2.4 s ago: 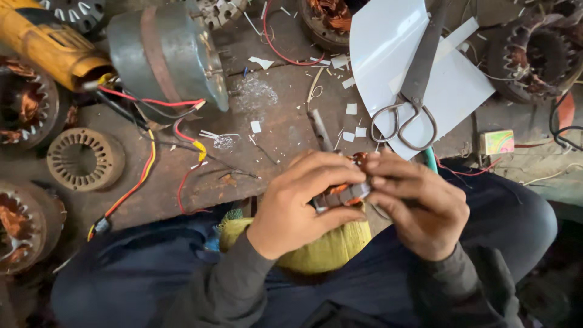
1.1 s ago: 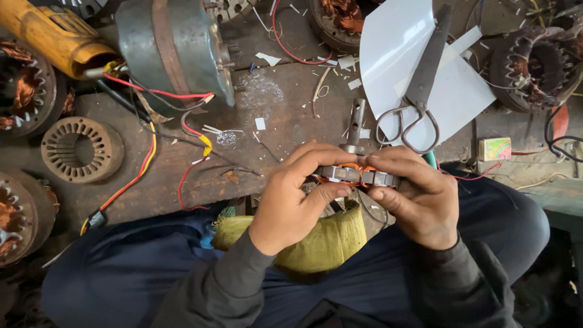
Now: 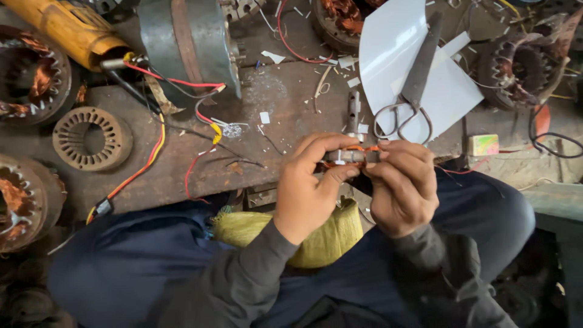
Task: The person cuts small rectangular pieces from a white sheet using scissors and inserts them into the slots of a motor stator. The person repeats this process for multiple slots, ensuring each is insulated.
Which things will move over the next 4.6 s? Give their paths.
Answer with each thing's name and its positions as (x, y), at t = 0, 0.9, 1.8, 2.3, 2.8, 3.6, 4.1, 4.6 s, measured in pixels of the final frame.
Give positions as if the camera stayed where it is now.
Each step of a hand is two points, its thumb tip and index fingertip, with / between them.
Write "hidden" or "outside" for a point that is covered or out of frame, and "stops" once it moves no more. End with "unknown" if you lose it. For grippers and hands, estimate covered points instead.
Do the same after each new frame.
copper-wound stator on a shaft: (353, 157) (351, 145) (342, 141) (351, 141) stops
large metal scissors: (412, 93) (412, 93) (419, 98) (426, 94) (571, 90) (473, 151) (452, 142) (432, 152)
long white paper strip: (435, 59) (435, 59) (435, 59) (435, 59) (447, 58) outside (471, 13) (433, 76)
left hand: (351, 167)/(350, 142) (343, 157)/(342, 152) (330, 145)/(322, 121) (328, 152)/(338, 138) (433, 96)/(429, 82) outside (496, 20)/(492, 2) (472, 36)/(480, 11)
right hand: (367, 162)/(374, 166) (364, 154)/(365, 154) (412, 119)/(435, 103) (416, 125)/(447, 92) (554, 129)/(570, 89) (474, 196)/(439, 130) (432, 175)/(427, 122) (414, 191)/(406, 137)

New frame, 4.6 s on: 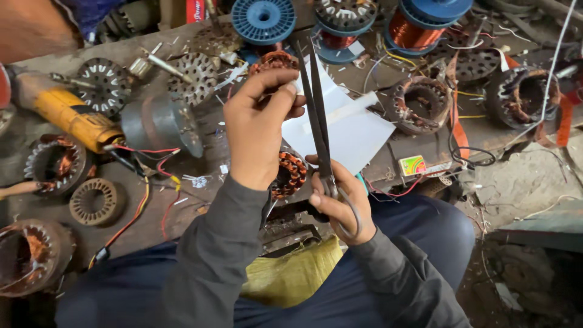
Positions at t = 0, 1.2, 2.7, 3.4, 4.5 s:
large metal scissors: (325, 169) (307, 184) (278, 218) (286, 222) (341, 137)
small white paper piece: (299, 87) (254, 114) (211, 168) (210, 172) (239, 179)
left hand: (290, 88)/(293, 74) (248, 121)/(240, 102) (204, 175)/(204, 164) (203, 177)/(202, 166) (236, 185)/(236, 177)
right hand: (312, 199)/(308, 161) (292, 211)/(291, 175) (267, 259)/(260, 219) (272, 256)/(263, 224) (327, 159)/(333, 142)

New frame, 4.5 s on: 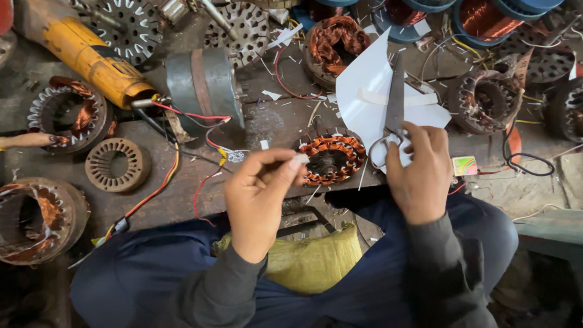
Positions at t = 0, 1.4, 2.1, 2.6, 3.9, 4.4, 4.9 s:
small white paper piece: (300, 159) (340, 201) (345, 195) (345, 199) hidden hidden hidden
left hand: (296, 166)/(296, 157) (330, 195)/(331, 193) (344, 204)/(339, 187) (335, 196)/(340, 191) (319, 186)/(315, 159) unknown
right hand: (388, 148)/(398, 130) (351, 202)/(352, 194) (356, 206)/(357, 194) (352, 207)/(356, 197) (389, 193)/(395, 187) (425, 198)/(409, 187) (393, 197)/(395, 187)

